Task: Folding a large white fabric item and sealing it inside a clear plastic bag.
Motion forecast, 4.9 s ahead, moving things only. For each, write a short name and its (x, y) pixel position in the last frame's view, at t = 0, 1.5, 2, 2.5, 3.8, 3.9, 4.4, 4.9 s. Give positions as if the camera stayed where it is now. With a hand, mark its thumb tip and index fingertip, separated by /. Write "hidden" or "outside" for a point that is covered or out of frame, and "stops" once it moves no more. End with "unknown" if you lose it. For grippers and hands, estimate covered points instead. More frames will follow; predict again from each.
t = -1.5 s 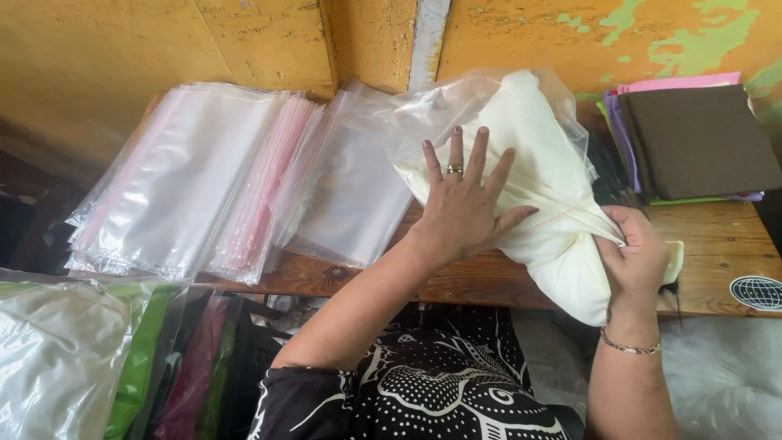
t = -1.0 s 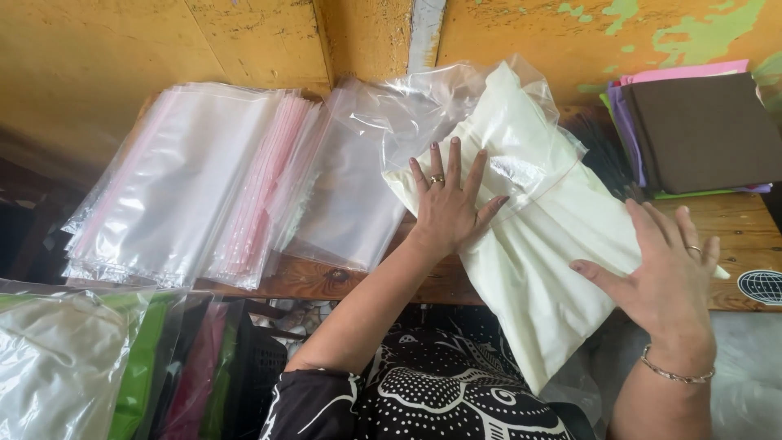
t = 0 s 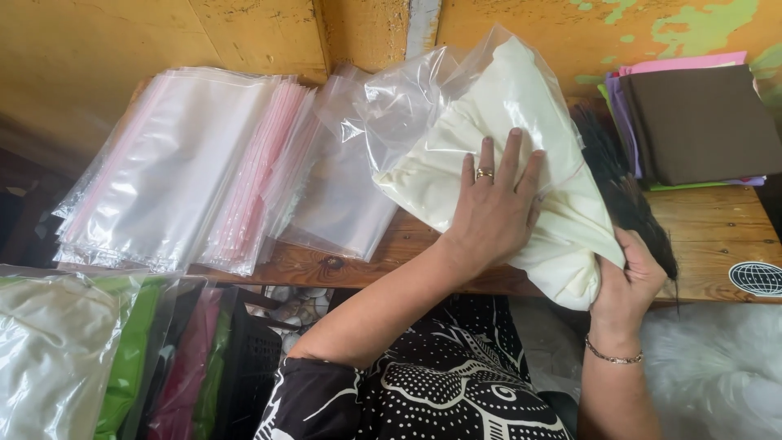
white fabric cushion: (511, 174) (498, 192) (504, 181) (478, 176) (451, 170) (464, 173) (442, 162) (477, 189)
clear plastic zip bag: (455, 128) (402, 129) (399, 131) (379, 148) (387, 137) (402, 141) (389, 146) (410, 161)
left hand: (540, 197)/(538, 151) (516, 200)/(486, 183) (479, 252)/(460, 229) (490, 250)/(495, 240) (544, 161)/(534, 138) (524, 153)/(511, 116) (508, 196)/(499, 140) (521, 169)/(510, 119)
right hand: (595, 235)/(597, 226) (602, 228)/(592, 209) (604, 218)/(604, 197) (577, 212)/(567, 198) (558, 207)/(552, 196) (578, 211)/(572, 198) (528, 200)/(516, 195) (580, 212)/(571, 191)

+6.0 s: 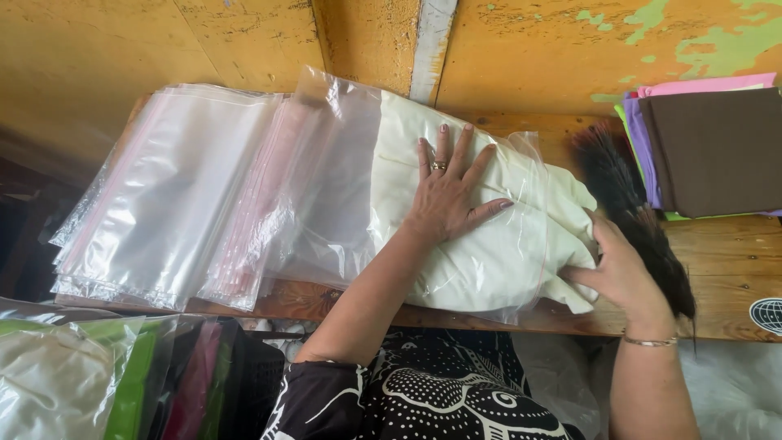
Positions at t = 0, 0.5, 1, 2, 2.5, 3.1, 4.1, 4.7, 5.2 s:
white fabric cushion: (477, 210) (443, 192) (499, 176) (419, 173) (437, 182) (408, 182) (433, 214) (444, 207) (445, 201)
clear plastic zip bag: (415, 196) (417, 187) (475, 181) (423, 188) (450, 203) (436, 204) (448, 225) (457, 221) (461, 218)
left hand: (511, 204)/(493, 147) (536, 204)/(520, 139) (533, 235)/(521, 174) (559, 255)/(541, 185) (534, 237)/(518, 174) (521, 239)/(495, 183) (516, 220)/(495, 160) (503, 212)/(479, 151) (502, 198)/(480, 149)
right hand: (551, 274)/(570, 210) (534, 206)/(530, 193) (550, 276)/(562, 234) (532, 279)/(524, 250) (527, 247)/(516, 232) (544, 236)/(521, 230) (552, 226)/(527, 214) (541, 182)/(580, 175) (533, 281)/(532, 263)

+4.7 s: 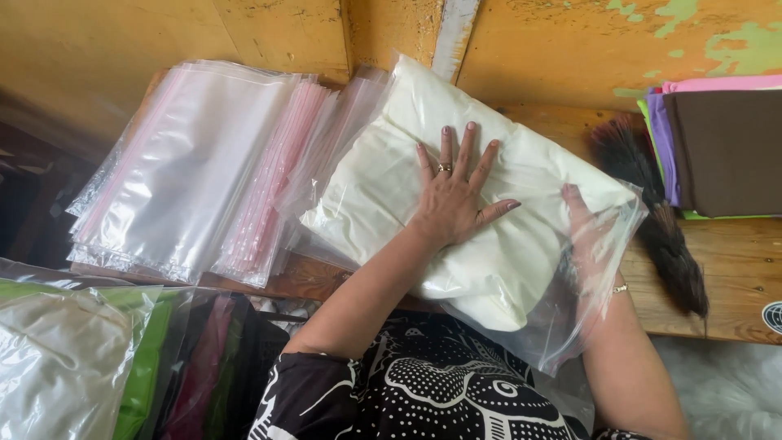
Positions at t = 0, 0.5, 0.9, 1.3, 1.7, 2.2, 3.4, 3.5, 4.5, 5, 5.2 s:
white fabric cushion: (458, 196) (460, 189) (454, 191) (449, 191) (448, 207) (440, 201) (444, 206) (447, 206) stops
clear plastic zip bag: (470, 210) (475, 208) (470, 207) (463, 208) (459, 220) (451, 214) (452, 216) stops
left hand: (518, 203)/(497, 141) (519, 188)/(498, 139) (518, 184)/(505, 141) (518, 197)/(504, 155) (507, 176)/(495, 136) (506, 186)/(503, 141) (505, 177)/(490, 154) (507, 180)/(491, 153) (506, 177)/(489, 145) stops
right hand: (558, 176)/(597, 170) (544, 274)/(544, 257) (452, 311)/(441, 265) (464, 284)/(459, 246) (522, 267)/(515, 235) (473, 206)/(494, 159) (464, 285)/(465, 220) (459, 310)/(462, 236) (495, 337)/(518, 238) (468, 338)/(506, 233) (476, 342)/(510, 233)

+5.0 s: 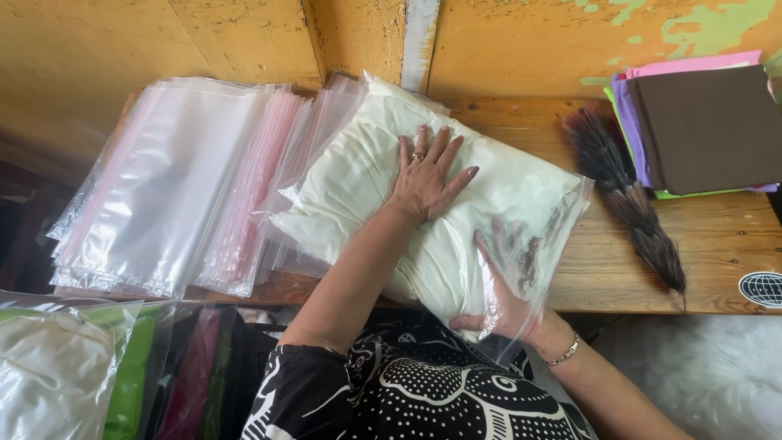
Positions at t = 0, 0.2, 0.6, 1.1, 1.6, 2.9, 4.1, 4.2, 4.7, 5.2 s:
white fabric cushion: (428, 202) (427, 202) (427, 200) (412, 197) (405, 185) (412, 215) (399, 242) stops
clear plastic zip bag: (434, 210) (433, 210) (436, 212) (427, 213) (426, 203) (439, 218) (424, 242) (422, 241) (418, 235) (416, 237)
left hand: (478, 169)/(462, 139) (478, 166)/(462, 138) (503, 220)/(479, 174) (503, 245)/(482, 188) (496, 225)/(476, 173) (456, 239)/(416, 192) (509, 186)/(492, 140) (507, 186)/(491, 136) (497, 188)/(473, 149) (499, 190)/(471, 152)
right hand: (449, 329)/(480, 223) (457, 332)/(484, 223) (458, 318)/(487, 235) (473, 291)/(483, 221) (455, 261)/(462, 199) (537, 237)/(535, 213) (488, 186)/(483, 151) (480, 179)/(473, 162) (490, 155)/(492, 132) (475, 173)/(479, 160)

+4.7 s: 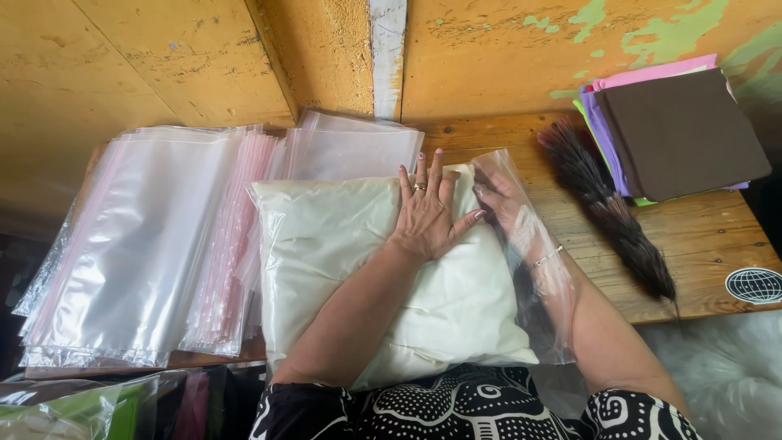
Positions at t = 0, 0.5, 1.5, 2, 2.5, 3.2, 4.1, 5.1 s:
left hand: (484, 216)/(455, 176) (486, 218)/(453, 180) (478, 210)/(458, 174) (483, 212)/(468, 178) (487, 221)/(471, 179) (488, 222)/(475, 184) (487, 221)/(474, 182) (447, 192)/(406, 158)
right hand: (473, 181)/(473, 158) (460, 199)/(462, 184) (463, 217)/(453, 208) (510, 207)/(513, 188) (501, 172)/(501, 175) (501, 162)/(506, 159) (497, 163)/(499, 162) (512, 152)/(516, 146)

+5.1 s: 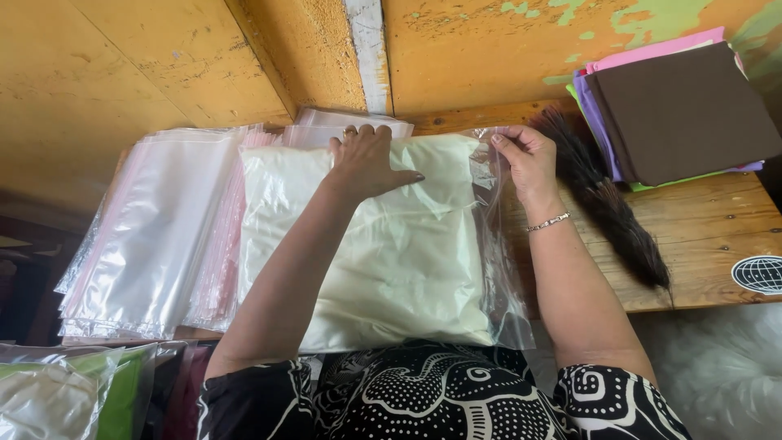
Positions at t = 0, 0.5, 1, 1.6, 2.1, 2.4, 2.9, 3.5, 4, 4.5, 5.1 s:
white fabric cushion: (364, 242) (354, 243) (355, 249) (351, 246) stops
left hand: (421, 177)/(385, 146) (467, 135)/(463, 116) (456, 139)/(456, 142) (460, 144)/(462, 147) (465, 141)/(464, 145) (463, 143)/(464, 146) (465, 145)/(466, 148) (463, 154)/(468, 151) (469, 146)/(473, 144) stops
right hand: (491, 136)/(495, 130) (475, 150)/(476, 143) (489, 135)/(476, 150) (491, 152)/(497, 144) (465, 196)/(488, 206) (477, 159)/(488, 151) (470, 162)/(472, 160) (464, 160)/(467, 161) (467, 161)/(469, 159) (471, 156)/(471, 155) (472, 152)/(475, 152)

